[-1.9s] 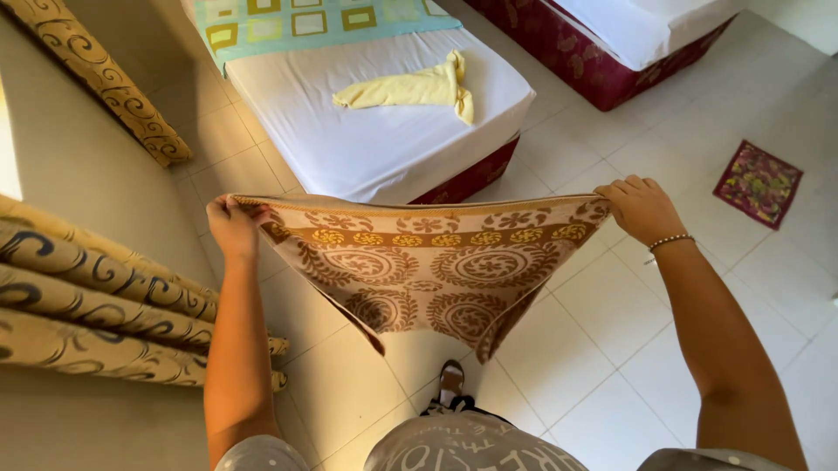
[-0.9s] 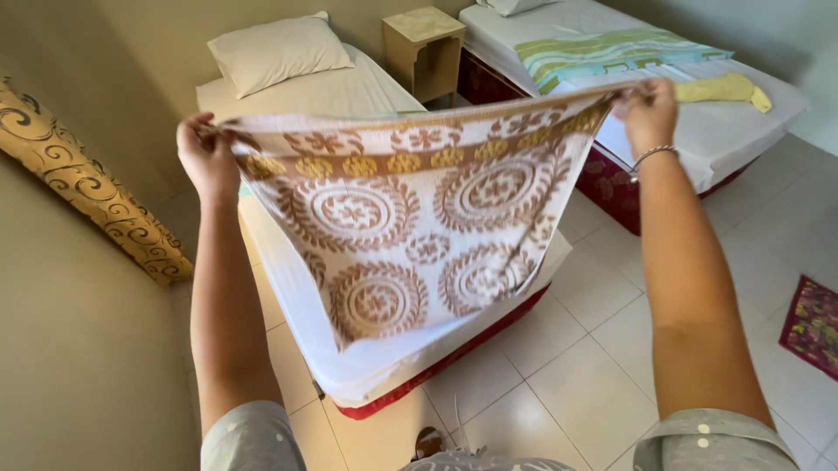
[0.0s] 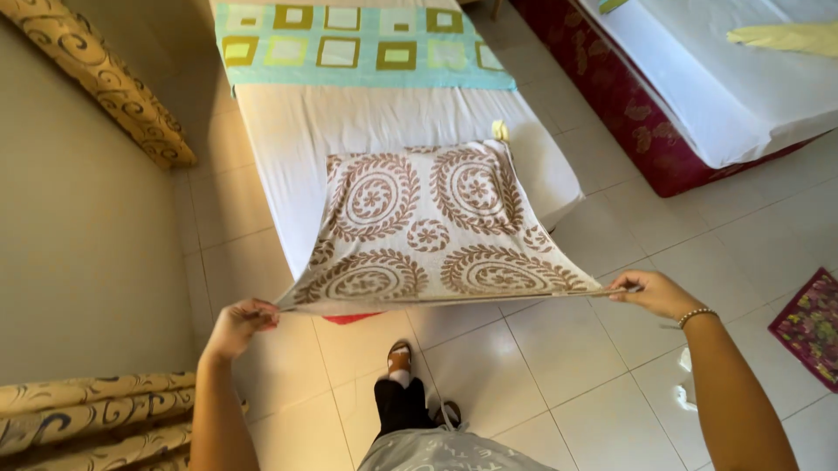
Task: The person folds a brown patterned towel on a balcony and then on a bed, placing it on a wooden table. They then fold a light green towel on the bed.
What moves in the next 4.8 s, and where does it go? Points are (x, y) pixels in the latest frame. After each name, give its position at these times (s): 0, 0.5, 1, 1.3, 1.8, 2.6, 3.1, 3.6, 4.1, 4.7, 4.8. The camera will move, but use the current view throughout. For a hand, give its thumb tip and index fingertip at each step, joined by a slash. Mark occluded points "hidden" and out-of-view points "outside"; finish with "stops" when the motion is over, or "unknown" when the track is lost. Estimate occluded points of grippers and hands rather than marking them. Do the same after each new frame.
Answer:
brown patterned towel: (428, 235) (423, 209) (426, 194) (420, 201) (421, 203) (418, 187) (423, 161) (444, 125) (558, 189) (639, 284) (652, 277)
left hand: (269, 312)/(273, 311) (285, 264)/(281, 259) (308, 166)/(309, 160) (320, 171)/(320, 168) (331, 171)/(330, 172) (318, 148)/(319, 151) (310, 139)/(308, 139) (293, 97)/(283, 87) (390, 100)/(386, 88) (527, 119)/(522, 115) (555, 105)/(555, 103)
right hand: (611, 299)/(610, 294) (587, 221)/(585, 218) (528, 127)/(529, 136) (497, 143)/(500, 140) (496, 158)/(509, 163) (514, 155)/(523, 143) (558, 100)/(557, 103) (642, 100)/(633, 110) (804, 196)/(811, 202) (836, 438)/outside outside

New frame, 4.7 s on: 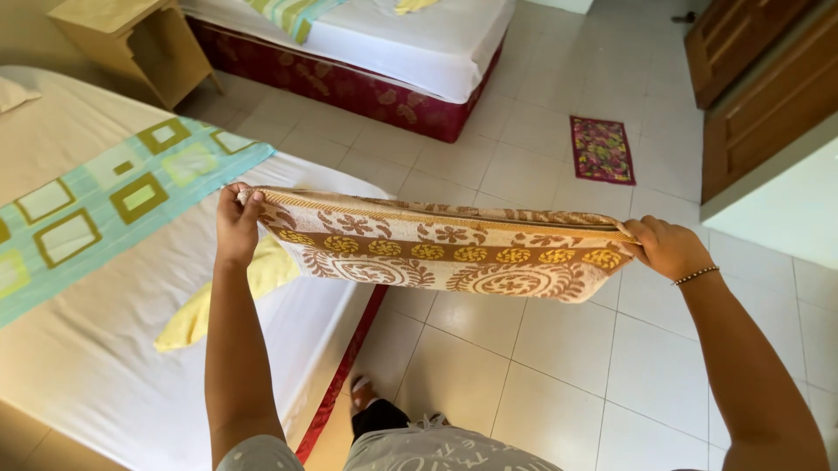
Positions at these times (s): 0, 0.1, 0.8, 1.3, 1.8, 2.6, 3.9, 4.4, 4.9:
brown patterned towel: (445, 249) (449, 236) (452, 119) (449, 73) (428, 18) outside outside outside outside
left hand: (259, 193)/(253, 191) (272, 166)/(272, 164) (314, 70)/(317, 60) (332, 35)/(330, 29) (320, 18)/(314, 17) outside outside (268, 1)/(264, 2) (261, 2)/(258, 3)
right hand: (622, 245)/(624, 222) (641, 246)/(612, 227) (597, 130)/(611, 123) (568, 64)/(572, 59) (533, 5)/outside outside outside (393, 29)/(401, 35) (398, 23)/(398, 31)

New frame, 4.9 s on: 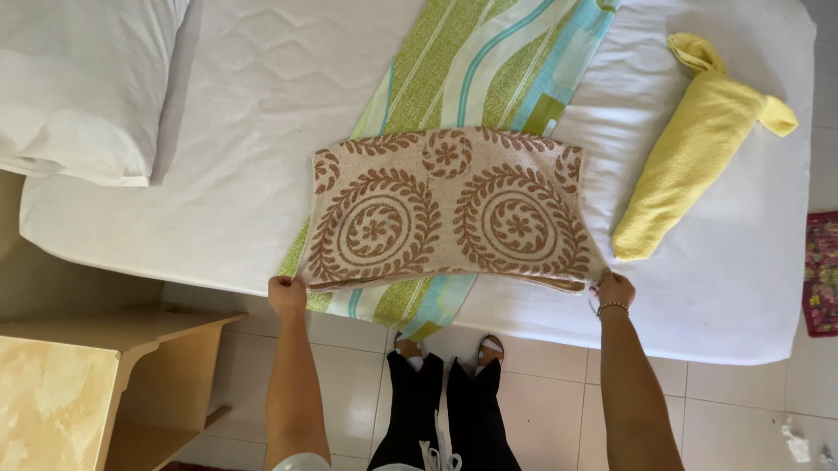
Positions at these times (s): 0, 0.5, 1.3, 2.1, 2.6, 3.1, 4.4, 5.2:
brown patterned towel: (448, 209) (454, 209) (457, 204) (438, 213) (435, 198) (427, 197) (433, 196) (476, 192)
left hand: (298, 277)/(289, 280) (317, 286)/(308, 280) (308, 219)/(309, 215) (330, 161)/(318, 162) (314, 135)/(307, 145) (290, 177)/(285, 175) (304, 210)/(314, 216) (373, 147)/(373, 139)
right hand: (607, 267)/(601, 273) (570, 276)/(588, 268) (404, 265)/(400, 239) (318, 284)/(312, 264) (356, 253)/(365, 237) (321, 245)/(332, 255) (321, 264)/(321, 239) (388, 243)/(394, 236)

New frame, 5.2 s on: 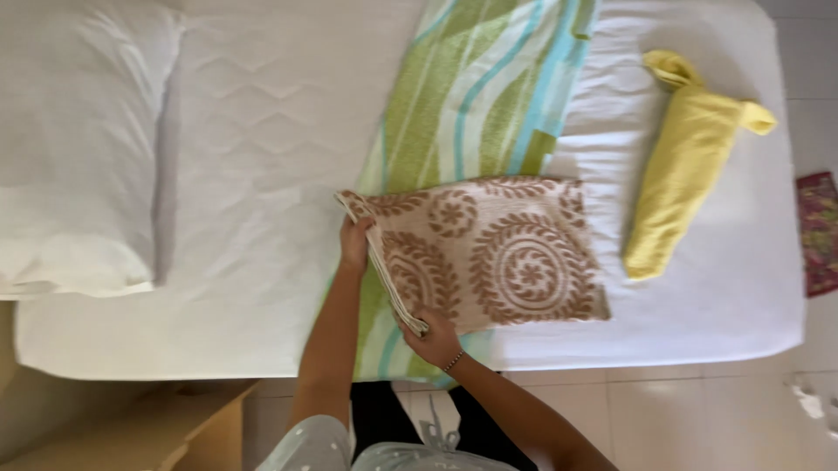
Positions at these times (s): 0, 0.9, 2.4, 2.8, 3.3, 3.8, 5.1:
brown patterned towel: (482, 255) (521, 240) (576, 264) (501, 263) (473, 251) (477, 246) (497, 244)
left hand: (368, 217)/(367, 207) (537, 261)/(519, 238) (492, 262)/(485, 240) (445, 201)/(433, 185) (424, 294)/(395, 278) (418, 291)/(404, 282) (491, 260)/(524, 232)
right hand: (404, 326)/(409, 318) (587, 301)/(592, 304) (689, 246)/(670, 249) (634, 229)/(621, 214) (512, 303)/(528, 298) (526, 300)/(531, 299) (500, 355)/(490, 331)

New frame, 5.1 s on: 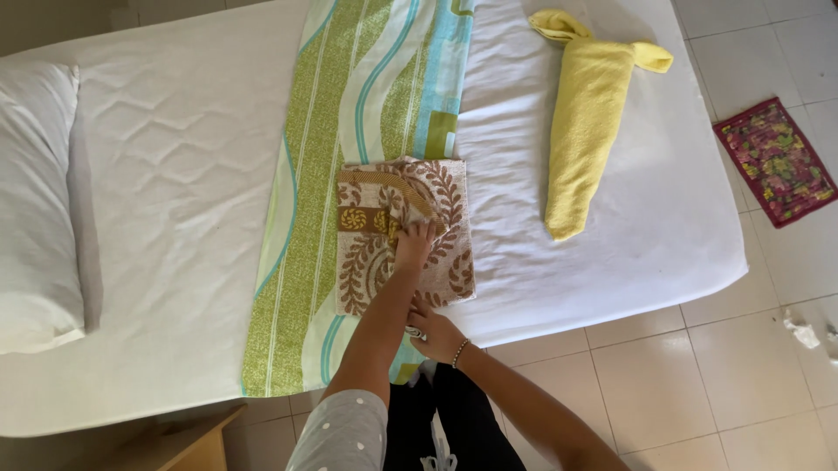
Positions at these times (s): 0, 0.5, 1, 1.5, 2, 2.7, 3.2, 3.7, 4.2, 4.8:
brown patterned towel: (403, 235) (389, 230) (393, 240) (399, 241) (398, 242) (399, 239) (405, 241) (420, 233) (530, 242) outside
left hand: (410, 252)/(434, 220) (306, 180)/(311, 195) (423, 172)/(433, 189) (457, 257)/(436, 233) (465, 201)/(441, 178) (456, 181)/(442, 166) (395, 255)/(376, 234) (374, 281)/(339, 260) (438, 221)/(441, 194) outside
right hand: (415, 340)/(400, 319) (377, 319)/(380, 300) (436, 310)/(435, 307) (452, 298)/(461, 306) (456, 293)/(462, 297) (462, 290)/(468, 292) (456, 288)/(474, 276) (482, 268)/(496, 263) (667, 262)/(675, 229) outside

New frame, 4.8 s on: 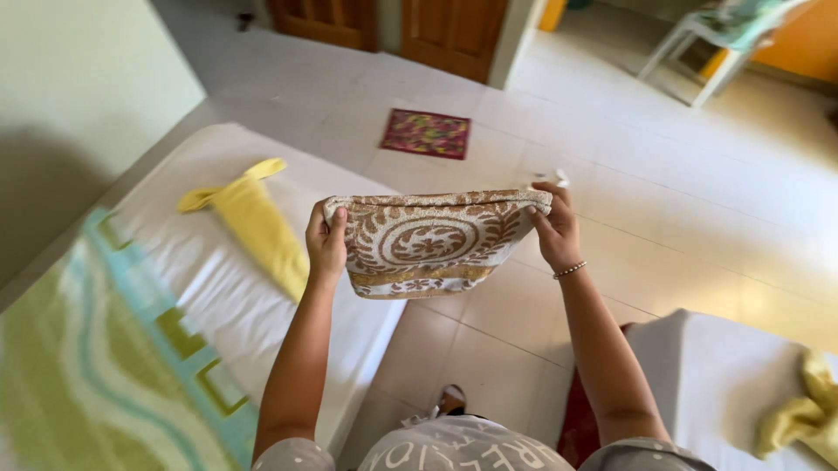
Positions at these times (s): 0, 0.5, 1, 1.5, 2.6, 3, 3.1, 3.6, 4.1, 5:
brown patterned towel: (429, 243) (556, 189) (569, 93) (601, 33) outside outside outside outside outside outside
left hand: (339, 210)/(344, 207) (496, 130)/(496, 136) (529, 50)/(520, 60) outside/(569, 0) outside outside outside outside outside outside
right hand: (527, 209)/(529, 202) (661, 165)/(664, 165) (606, 102)/(633, 80) (654, 46)/(664, 43) outside outside outside outside outside outside

